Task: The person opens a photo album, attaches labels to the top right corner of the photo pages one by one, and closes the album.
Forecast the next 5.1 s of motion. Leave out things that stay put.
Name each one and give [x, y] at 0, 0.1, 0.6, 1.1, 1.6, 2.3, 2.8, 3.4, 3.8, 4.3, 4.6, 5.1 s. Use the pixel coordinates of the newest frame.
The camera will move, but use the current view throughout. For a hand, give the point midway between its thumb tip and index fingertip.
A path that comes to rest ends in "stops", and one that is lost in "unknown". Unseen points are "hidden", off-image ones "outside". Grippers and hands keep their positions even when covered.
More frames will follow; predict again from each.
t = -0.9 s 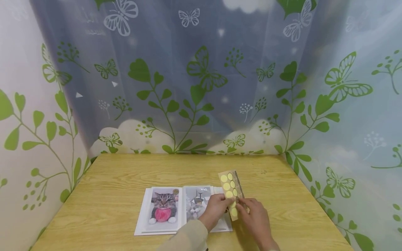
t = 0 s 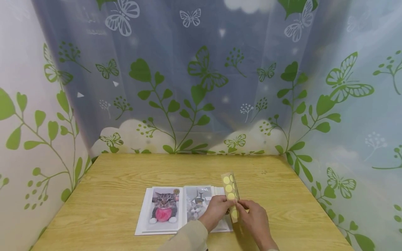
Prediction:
sheet of round stickers: [231, 195] [231, 195] [230, 196] [230, 195] [230, 196] [231, 196] [232, 195] [234, 196] [236, 197] [237, 197] [239, 198] [242, 204]
round brown sticker: hidden hidden hidden hidden hidden hidden hidden [240, 202] [242, 202] [245, 202] [249, 201] [251, 201]
right hand: [235, 199] [235, 199] [237, 199] [234, 199] [237, 200] [238, 199] [236, 199] [239, 199] [241, 199] [244, 198] [248, 198] [251, 197]

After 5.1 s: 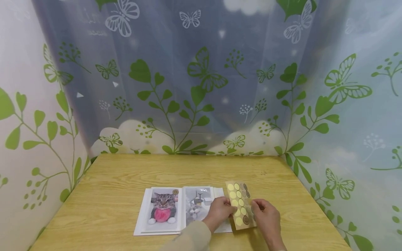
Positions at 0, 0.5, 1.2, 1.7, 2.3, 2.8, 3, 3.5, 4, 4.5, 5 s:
round brown sticker: [250, 202] [248, 202] [242, 203] [234, 201] [224, 196] [217, 191] [214, 190] [211, 188] [209, 188] [207, 190] [206, 191]
left hand: [234, 204] [232, 200] [214, 198] [199, 202] [196, 211] stops
right hand: [250, 197] [247, 198] [241, 198] [233, 197] [224, 193] [217, 188] [214, 186] [211, 184] [209, 184] [207, 187] [205, 189]

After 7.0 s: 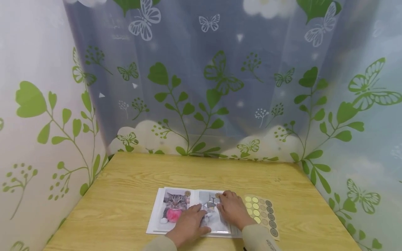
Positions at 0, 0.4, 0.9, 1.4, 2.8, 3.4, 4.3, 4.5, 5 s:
right hand: [218, 195] [216, 194] [214, 195] [209, 196] [215, 200] [216, 196] [212, 196] [212, 197] [216, 197]

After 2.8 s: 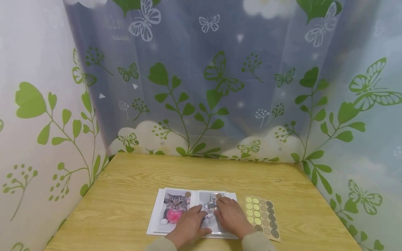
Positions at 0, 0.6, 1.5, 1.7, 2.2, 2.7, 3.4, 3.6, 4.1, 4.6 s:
right hand: [215, 201] [217, 197] [213, 196] [213, 197] [216, 197] [221, 201] [227, 205] stops

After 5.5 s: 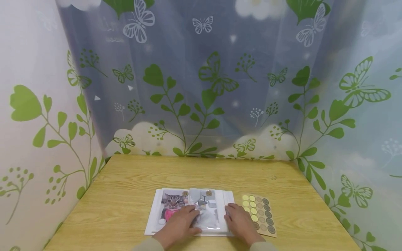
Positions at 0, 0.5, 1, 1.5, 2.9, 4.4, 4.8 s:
left hand: [201, 216] [199, 217] [195, 208] [178, 201] [158, 216] [190, 201] [201, 201]

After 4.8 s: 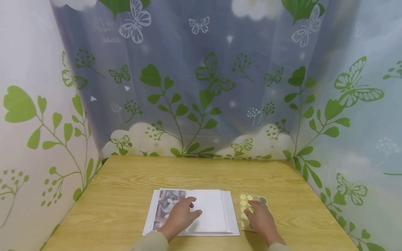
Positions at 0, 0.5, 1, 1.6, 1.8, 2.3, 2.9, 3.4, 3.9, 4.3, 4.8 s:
sheet of round stickers: [255, 211] [255, 211] [255, 213] [255, 213] [255, 213] [255, 213] [254, 210] [255, 208] [253, 206] [251, 206] [249, 200]
left hand: [199, 201] [216, 201] [234, 205] [241, 208] [241, 209] [240, 210] [244, 208] [250, 202] [248, 203] [242, 201] [238, 196]
right hand: [245, 202] [258, 204] [264, 206] [265, 207] [264, 208] [264, 210] [260, 207] [261, 206] [259, 205] [257, 202] [257, 197]

